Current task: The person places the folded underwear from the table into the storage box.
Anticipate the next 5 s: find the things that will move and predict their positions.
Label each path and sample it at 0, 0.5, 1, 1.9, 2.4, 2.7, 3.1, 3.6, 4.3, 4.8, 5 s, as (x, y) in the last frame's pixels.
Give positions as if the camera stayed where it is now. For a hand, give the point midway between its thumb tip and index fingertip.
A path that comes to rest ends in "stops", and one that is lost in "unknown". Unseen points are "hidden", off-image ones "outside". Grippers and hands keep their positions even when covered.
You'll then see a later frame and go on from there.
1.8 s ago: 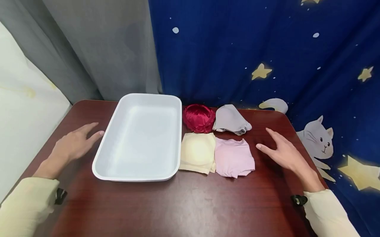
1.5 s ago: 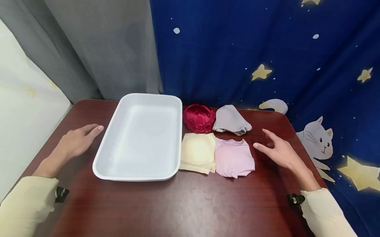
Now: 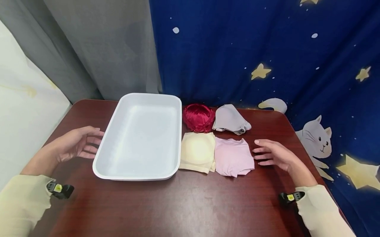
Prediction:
folded pink bra: (233, 157) (233, 157) (233, 157) (233, 157) (234, 157) (234, 157) (234, 158) (236, 155) (231, 146) (212, 143) (204, 146)
left hand: (98, 133) (99, 138) (102, 140) stops
right hand: (254, 141) (249, 143) (246, 145) (240, 149) (239, 151) (240, 153) (243, 155) (244, 151) (238, 141) (220, 137) (213, 139)

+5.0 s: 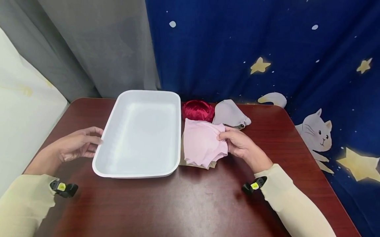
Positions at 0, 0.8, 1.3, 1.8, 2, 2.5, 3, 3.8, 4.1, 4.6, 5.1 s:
folded pink bra: (204, 143) (185, 142) (174, 140) (163, 139) (157, 140) (146, 143) (138, 147) (132, 151) (129, 152) (126, 153) (124, 154)
right hand: (212, 135) (194, 133) (183, 131) (173, 130) (168, 130) (157, 134) (149, 137) (141, 144) (138, 146) (134, 147) (131, 150)

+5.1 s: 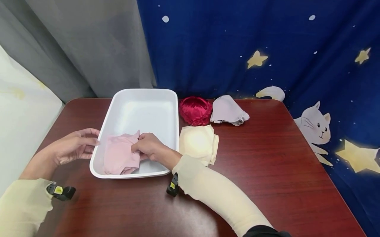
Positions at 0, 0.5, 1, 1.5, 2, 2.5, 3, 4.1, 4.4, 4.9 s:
right hand: (128, 150) (129, 151) (134, 153) (137, 154) (138, 153) (138, 145) (133, 141) (142, 130) (149, 125) (166, 120)

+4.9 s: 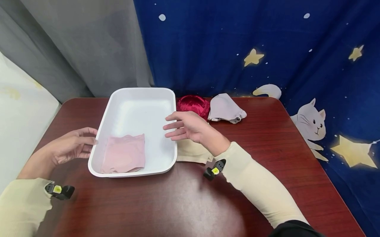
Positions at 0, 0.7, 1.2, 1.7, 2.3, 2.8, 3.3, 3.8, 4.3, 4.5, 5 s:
folded cream bra: (194, 149) (194, 149) (194, 149) (194, 149) (194, 149) (194, 149) (194, 149) (194, 141) stops
right hand: (164, 118) (187, 117) (202, 122) (214, 127) (218, 132) (213, 132) (208, 131) (204, 130) (203, 134) (200, 135) (198, 137)

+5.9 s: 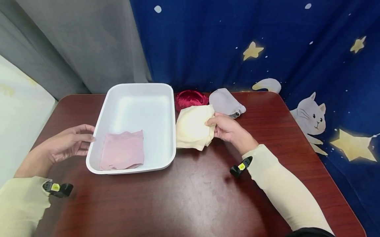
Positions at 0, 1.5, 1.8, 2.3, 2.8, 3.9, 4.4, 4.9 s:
folded cream bra: (195, 127) (172, 128) (167, 131) (159, 136) (158, 139) (156, 143) (155, 144) (154, 146)
right hand: (201, 120) (177, 116) (171, 120) (161, 126) (161, 128) (153, 135) (153, 140) (153, 144)

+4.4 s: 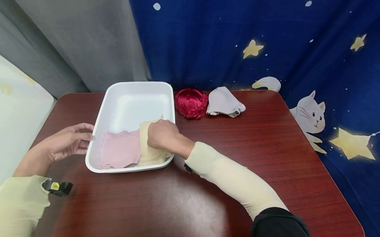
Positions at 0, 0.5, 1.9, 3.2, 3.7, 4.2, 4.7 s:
right hand: (152, 139) (153, 143) (154, 124) (197, 89) (217, 86) (228, 84) (234, 86)

